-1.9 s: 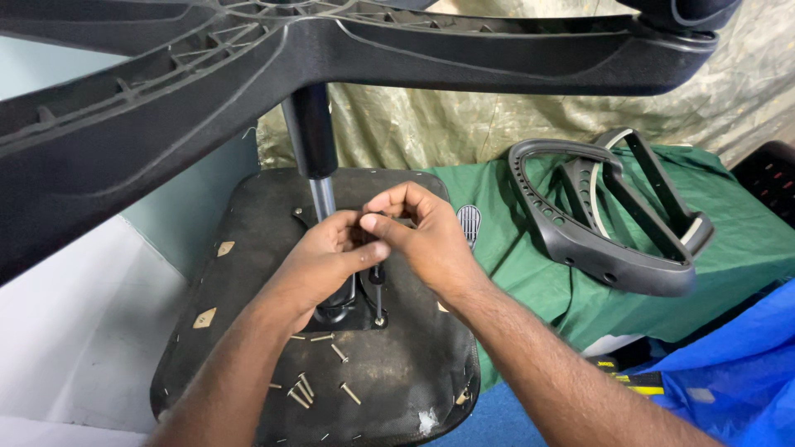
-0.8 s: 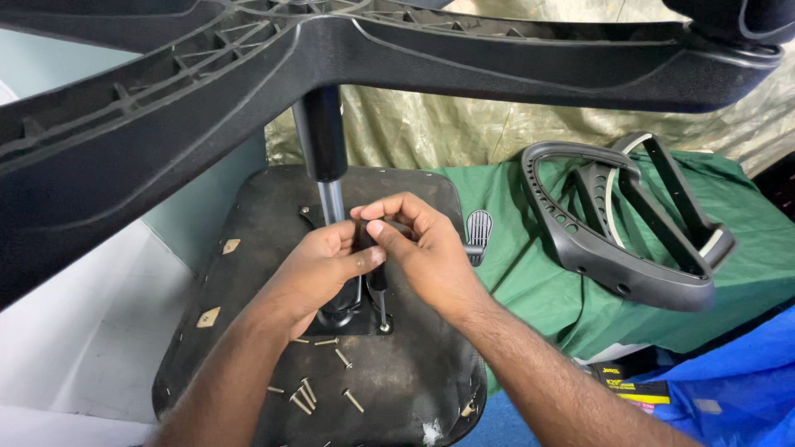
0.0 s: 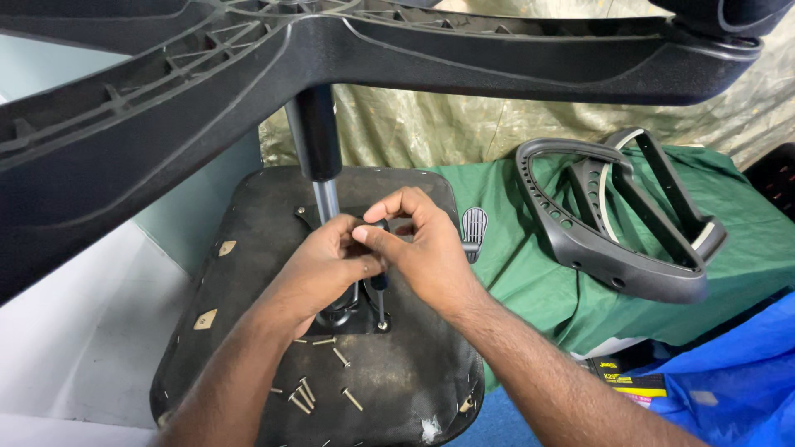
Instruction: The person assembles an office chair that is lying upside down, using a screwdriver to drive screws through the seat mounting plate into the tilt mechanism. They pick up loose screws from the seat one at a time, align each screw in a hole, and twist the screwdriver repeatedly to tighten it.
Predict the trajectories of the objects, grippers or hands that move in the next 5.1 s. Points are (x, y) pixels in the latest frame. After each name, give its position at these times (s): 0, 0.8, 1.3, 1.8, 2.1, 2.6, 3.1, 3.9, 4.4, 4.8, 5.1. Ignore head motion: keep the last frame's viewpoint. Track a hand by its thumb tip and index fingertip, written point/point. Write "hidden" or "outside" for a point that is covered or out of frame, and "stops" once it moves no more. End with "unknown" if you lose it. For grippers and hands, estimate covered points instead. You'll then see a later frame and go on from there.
right hand: (364, 233)/(375, 219) (374, 224)/(373, 209) (379, 223)/(374, 208) (376, 227)/(373, 217) (375, 230)/(374, 217) (372, 232)/(372, 219) (371, 233)/(375, 221) (373, 238)/(373, 224) (376, 237)/(373, 225) (379, 237)/(372, 225) (371, 244)/(375, 231)

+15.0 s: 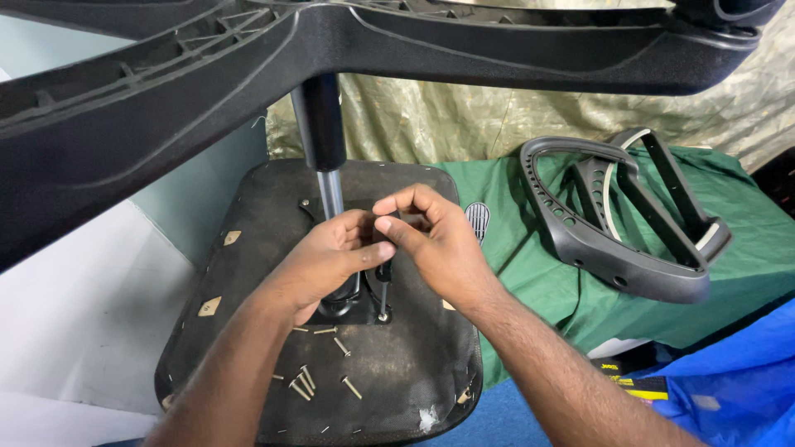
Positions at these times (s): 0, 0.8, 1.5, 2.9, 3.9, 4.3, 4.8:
left hand: (390, 250)/(395, 230) (390, 250)/(390, 235) (396, 254)/(396, 234) (389, 252)/(384, 236) (390, 258)/(381, 245) (386, 253)/(389, 235) (384, 255)/(383, 234)

